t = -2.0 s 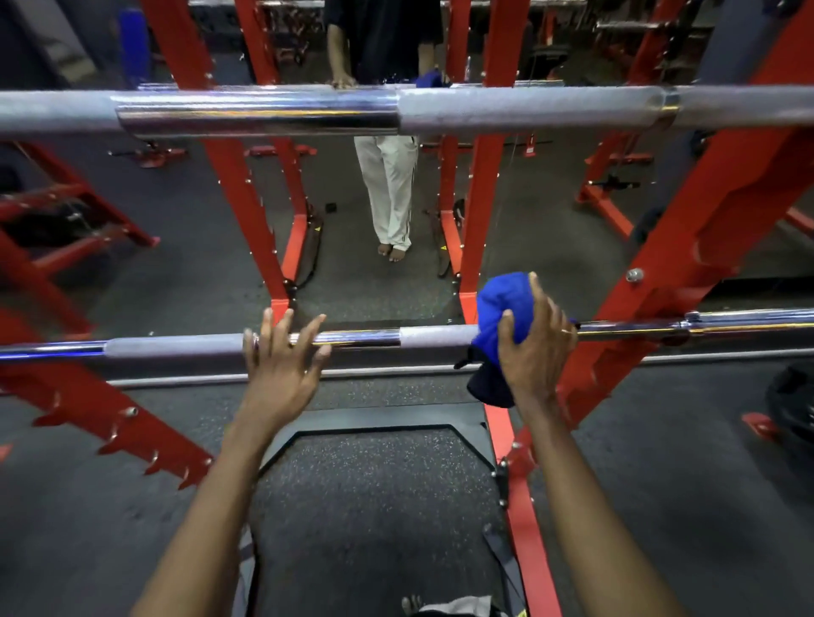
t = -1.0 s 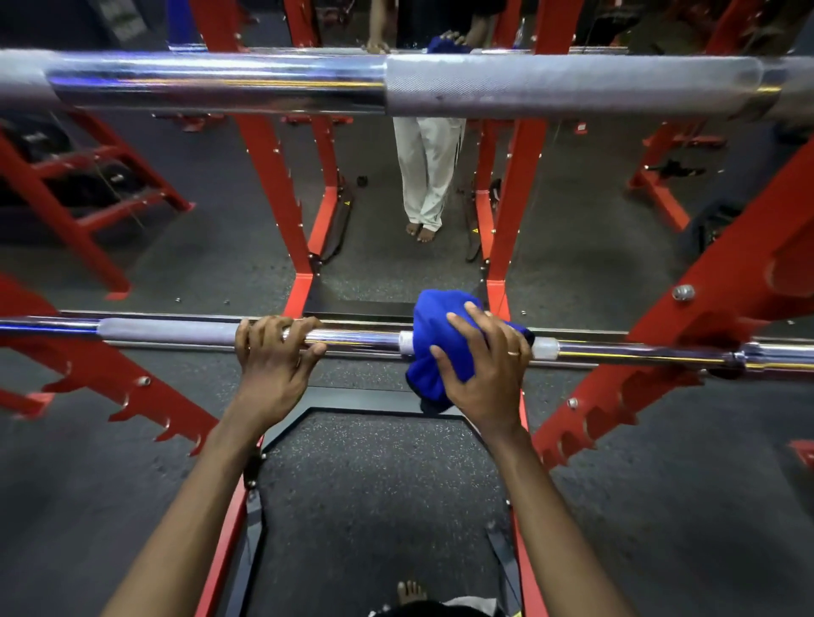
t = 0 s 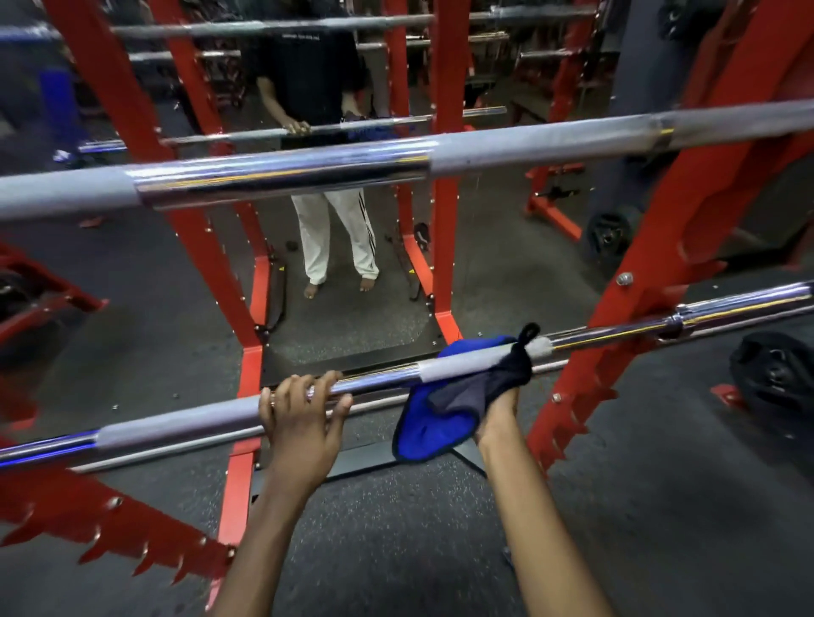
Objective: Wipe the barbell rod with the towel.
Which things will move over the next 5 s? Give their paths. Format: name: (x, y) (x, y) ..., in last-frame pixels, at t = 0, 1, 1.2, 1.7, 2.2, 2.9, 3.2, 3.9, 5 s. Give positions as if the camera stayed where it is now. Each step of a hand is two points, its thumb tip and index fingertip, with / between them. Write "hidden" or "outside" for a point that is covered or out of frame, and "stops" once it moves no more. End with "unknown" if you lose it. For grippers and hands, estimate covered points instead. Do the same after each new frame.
blue and black towel: (455, 398) (373, 382) (294, 397) (300, 396) (363, 378) (320, 389) (350, 387) (245, 449) (153, 449)
left hand: (345, 396)/(333, 379) (212, 434)/(213, 401) (218, 439)/(213, 403) (216, 448)/(212, 397) (123, 443)/(133, 417) (128, 440)/(133, 423) (127, 442)/(134, 424) (121, 447)/(138, 418) outside
right hand: (492, 348)/(477, 357) (344, 372)/(371, 356) (276, 407)/(293, 374) (275, 406)/(287, 373) (349, 378)/(365, 357) (308, 403)/(343, 365) (339, 389)/(394, 390) (264, 423)/(253, 426) (102, 429)/(140, 407)

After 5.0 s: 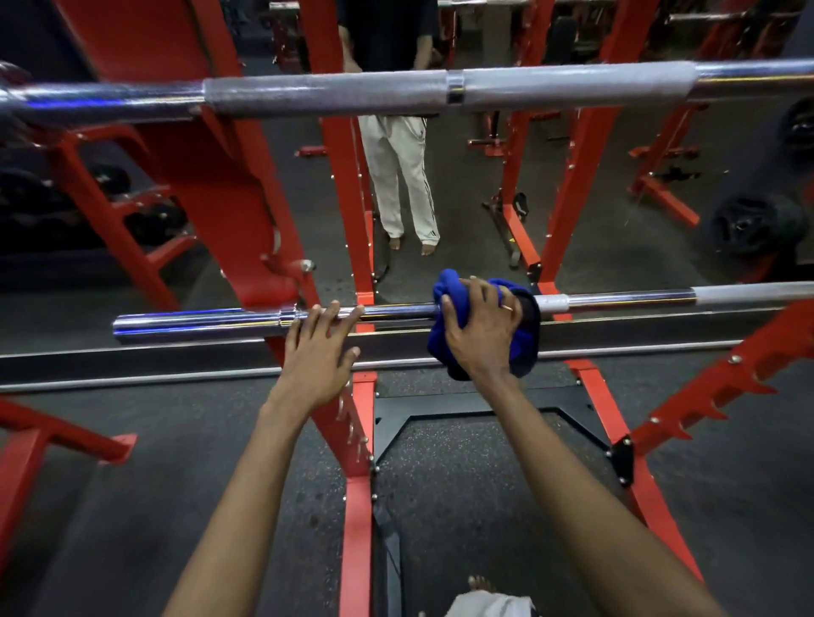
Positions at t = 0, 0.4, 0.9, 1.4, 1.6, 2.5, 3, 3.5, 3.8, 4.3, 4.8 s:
blue and black towel: (481, 322) (438, 326) (398, 318) (387, 330) (384, 320) (325, 339) (258, 323) (220, 328) (216, 330) (219, 339) (171, 333)
left hand: (354, 347)/(355, 302) (323, 327)/(320, 307) (287, 317)/(272, 307) (281, 305)/(265, 294) (242, 309)/(257, 299) (187, 326)/(195, 305) (147, 335)/(146, 307) (124, 333)/(134, 303) (124, 335)/(141, 302) (126, 318)/(147, 316) (147, 294)/(149, 334)
right hand: (448, 299)/(463, 290) (406, 283)/(426, 289) (353, 317)/(370, 300) (338, 290)/(356, 295) (313, 323)/(336, 287) (365, 323)/(329, 310) (226, 330)/(251, 305) (203, 339)/(211, 295) (184, 345)/(217, 300) (208, 369)/(228, 306) (146, 352)/(185, 301)

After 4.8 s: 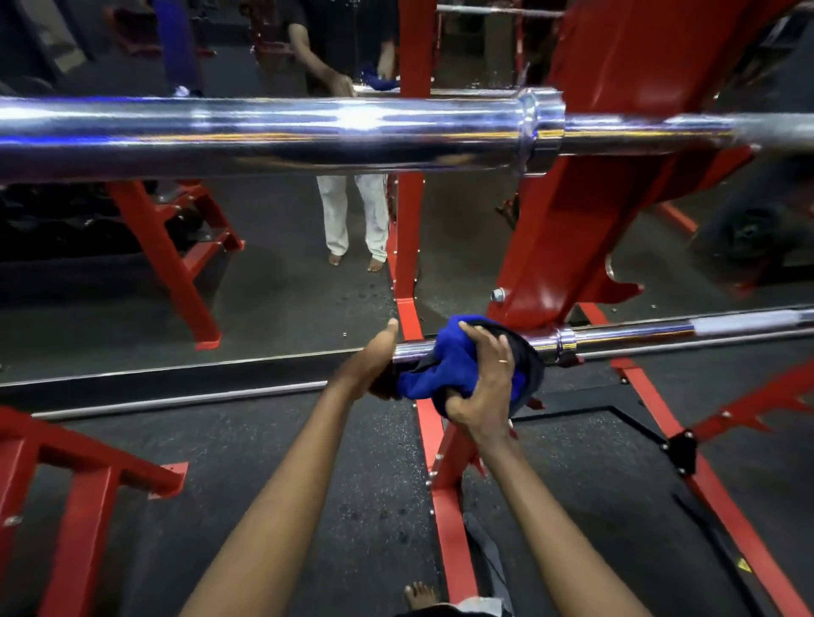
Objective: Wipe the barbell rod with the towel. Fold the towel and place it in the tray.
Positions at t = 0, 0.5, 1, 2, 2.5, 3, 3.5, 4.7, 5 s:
blue and black towel: (466, 365) (421, 382) (446, 387) (497, 370) (507, 528) outside hidden hidden hidden
left hand: (397, 322)/(413, 365) (378, 346)/(397, 343) (395, 353)/(401, 335) (446, 335)/(447, 341) (447, 355)/(454, 346) outside/(622, 606) outside unknown
right hand: (449, 387)/(464, 329) (424, 415)/(427, 345) (478, 364)/(462, 358) (471, 393)/(492, 348) (536, 548)/(557, 513) outside unknown

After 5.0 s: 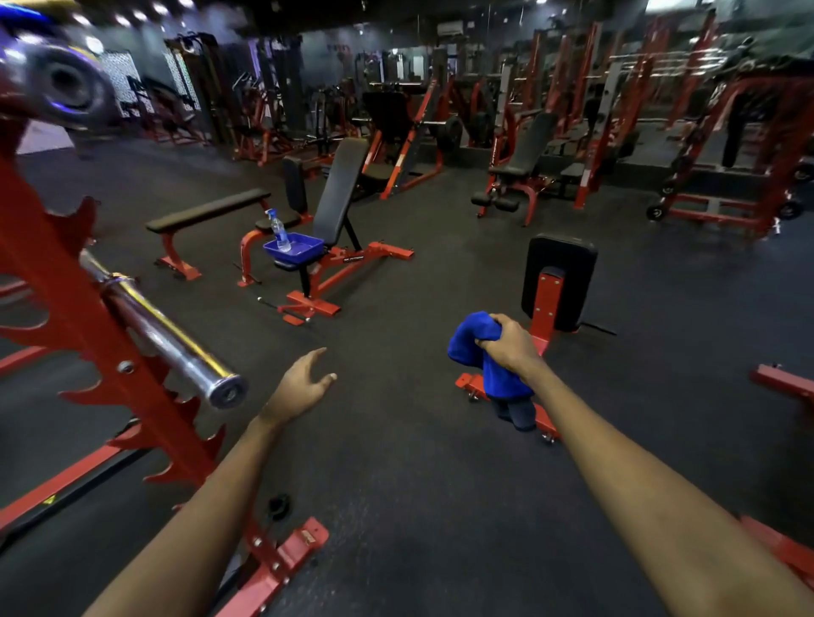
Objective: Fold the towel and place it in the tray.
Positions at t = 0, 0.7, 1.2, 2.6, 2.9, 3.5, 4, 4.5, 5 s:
blue and black towel: (493, 364) (448, 262) (398, 199) (289, 186) (281, 185) (267, 188) (264, 177) (260, 162) (264, 181)
left hand: (332, 381)/(324, 355) (346, 267)/(337, 256) (311, 209)/(299, 200) (217, 177)/(209, 174) (213, 179)/(208, 175) (230, 174)/(230, 173) (255, 165)/(257, 170) (255, 149)/(258, 149) (260, 172)/(262, 175)
right hand: (481, 342)/(487, 323) (438, 245)/(439, 233) (391, 187)/(386, 177) (284, 178)/(285, 175) (276, 177)/(277, 174) (268, 180)/(270, 178) (265, 170)/(269, 168) (271, 163)/(278, 164) (278, 171)/(276, 175)

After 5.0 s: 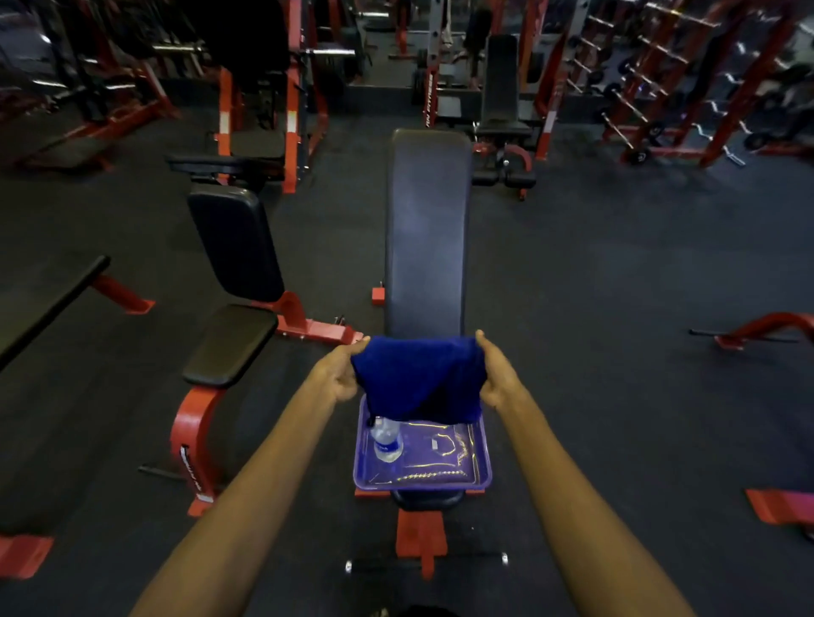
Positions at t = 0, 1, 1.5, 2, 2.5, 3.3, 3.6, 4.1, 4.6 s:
blue and black towel: (420, 378) (438, 399) (444, 389) (445, 381) (433, 398) (438, 409) (438, 432) (447, 431) (442, 442)
left hand: (373, 344)/(382, 349) (380, 359)/(385, 352) (379, 366)/(378, 342) (384, 365)/(382, 359) (424, 350)/(426, 355) (429, 383)/(419, 377) (428, 419)/(418, 405) (432, 430)/(424, 419) (432, 448)/(421, 436)
right hand: (475, 333)/(457, 344) (502, 370)/(494, 362) (511, 367)/(513, 359) (518, 372)/(517, 366) (445, 355)/(447, 360) (455, 381)/(449, 390) (451, 426)/(456, 421) (456, 425)/(461, 425) (454, 434)/(463, 435)

